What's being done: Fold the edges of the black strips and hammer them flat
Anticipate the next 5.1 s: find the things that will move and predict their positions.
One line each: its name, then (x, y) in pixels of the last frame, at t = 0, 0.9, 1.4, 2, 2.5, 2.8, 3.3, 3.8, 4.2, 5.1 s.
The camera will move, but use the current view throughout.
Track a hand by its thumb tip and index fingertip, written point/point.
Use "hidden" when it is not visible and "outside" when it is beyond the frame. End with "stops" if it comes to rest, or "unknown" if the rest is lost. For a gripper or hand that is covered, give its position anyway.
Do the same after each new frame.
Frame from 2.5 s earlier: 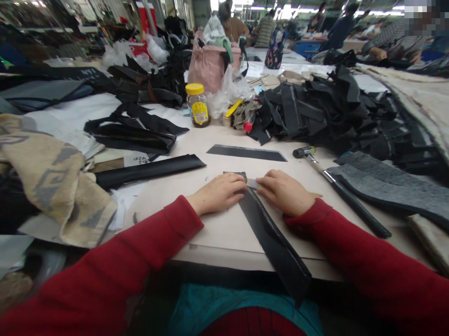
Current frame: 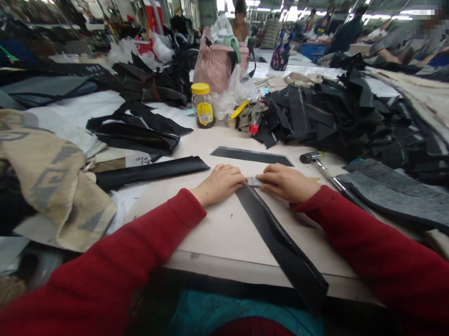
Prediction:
black strip with angled ends: (275, 235) (274, 232) (273, 233) (273, 238) (283, 235) (282, 236) (276, 228) (257, 211) (246, 193) (259, 194)
flat wooden-handled blade tool: (282, 185) (295, 182) stops
left hand: (243, 185)/(242, 186) (241, 186)/(237, 178) (234, 181)/(235, 183) (235, 176)/(235, 177) (241, 188)/(241, 183) (245, 185)/(240, 183) (250, 173)/(246, 179) (232, 155)/(229, 162) (216, 145)/(215, 152) (233, 174)/(239, 168)
right hand: (262, 186)/(256, 180) (248, 182)/(241, 178) (247, 184)/(240, 184) (245, 186)/(246, 177) (252, 176)/(249, 171) (252, 179)/(257, 190) (251, 179)/(255, 186) (248, 187)/(254, 191) (252, 191)/(257, 194) (274, 186)/(270, 187)

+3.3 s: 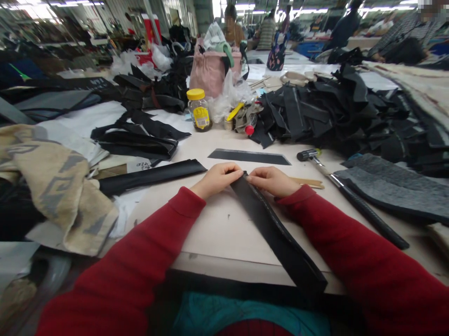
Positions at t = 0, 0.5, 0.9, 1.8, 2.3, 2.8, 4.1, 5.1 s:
black strip with angled ends: (272, 227) (253, 210) (241, 193) (255, 193) (248, 196) stops
left hand: (244, 173)/(241, 179) (226, 156)/(225, 164) (211, 148)/(210, 154) (228, 175)/(235, 169) (246, 202)/(249, 192) (247, 202)/(249, 194) (248, 198)/(247, 193) (242, 195)/(251, 192)
right hand: (246, 179)/(251, 185) (243, 187)/(250, 191) (247, 191)/(252, 193) (269, 185)/(267, 186) (258, 202)/(256, 202) (260, 203)/(261, 207) (261, 194)/(261, 197) (263, 198)/(257, 198)

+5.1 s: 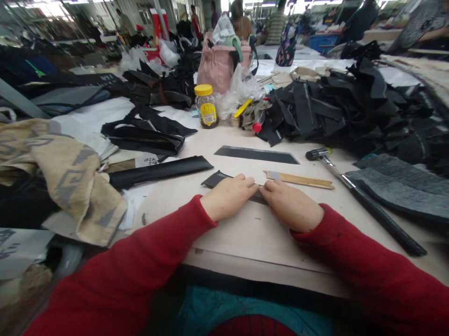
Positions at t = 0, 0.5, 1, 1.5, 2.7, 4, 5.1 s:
black strip with angled ends: (257, 195) (258, 195) (262, 196) (264, 203) (271, 201) (265, 200) (266, 203)
hammer with black grip: (355, 192) (355, 192) (355, 192) (355, 192) (354, 188) (343, 241) (302, 223)
left hand: (248, 193)/(257, 190) (238, 197)/(236, 189) (261, 180)/(255, 179) (268, 194)/(265, 198) (267, 196)/(278, 201) (267, 206)/(271, 207) (271, 219)/(270, 222)
right hand: (269, 196)/(262, 196) (281, 211)/(286, 205) (294, 201)/(291, 191) (295, 202)/(289, 195) (372, 207)/(363, 188) (359, 268)/(340, 235) (314, 236)/(298, 211)

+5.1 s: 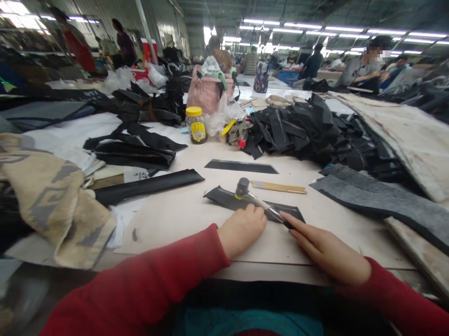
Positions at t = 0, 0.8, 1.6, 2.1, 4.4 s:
black strip with angled ends: (254, 207) (254, 206) (249, 202) (332, 106) hidden
hammer with black grip: (284, 220) (320, 191) (320, 196) stops
left hand: (259, 221)/(258, 224) (256, 218)/(257, 221) (257, 217)/(261, 220) (262, 216)/(268, 217) (269, 179)/(273, 175)
right hand: (294, 231)/(281, 212) (329, 203)/(323, 189) (280, 203)/(276, 203) (342, 119)/(337, 116) (330, 212)/(309, 197)

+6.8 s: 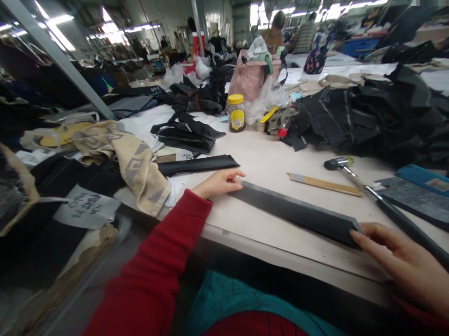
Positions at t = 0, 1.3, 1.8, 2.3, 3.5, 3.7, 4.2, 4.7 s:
black strip with angled ends: (295, 212) (286, 208) (288, 208) (290, 209) (282, 206) stops
grey-backed fabric strip: (297, 203) (287, 199) (289, 200) (292, 200) (283, 198) stops
left hand: (243, 188)/(246, 179) (244, 188)/(248, 179) (241, 190)/(245, 191) (276, 201)/(275, 203) (339, 232)/(343, 231) (340, 233)/(340, 231) (340, 235)/(348, 231) (340, 232)/(340, 230)
right hand: (352, 236)/(354, 238) (347, 233)/(350, 240) (353, 239)/(343, 227) (357, 243)/(338, 233) (359, 244)/(346, 231) (359, 244)/(343, 230) (357, 249)/(343, 237) (364, 258)/(350, 245)

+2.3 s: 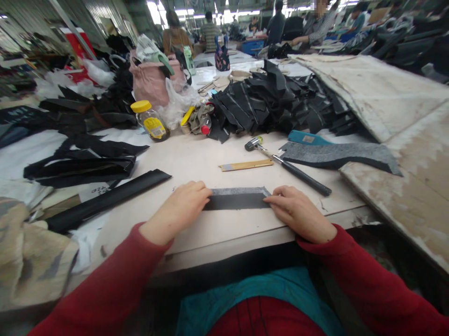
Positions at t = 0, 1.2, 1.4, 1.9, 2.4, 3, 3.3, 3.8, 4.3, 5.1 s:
left hand: (210, 200)/(211, 202) (262, 203)/(265, 200) (262, 203)/(264, 201) (262, 205)/(268, 198) (263, 202)/(263, 200) (260, 200)/(258, 183) (260, 200)/(257, 184) (259, 198)/(255, 187) (249, 184)/(253, 179) (250, 186)/(251, 189)
right hand: (274, 205)/(264, 203) (276, 204)/(268, 198) (276, 205)/(267, 198) (277, 209)/(268, 203) (281, 214)/(273, 208) (280, 202)/(273, 204) (265, 194)/(273, 201) (258, 190)/(263, 192) (262, 178)/(258, 182) (265, 187)/(263, 190)

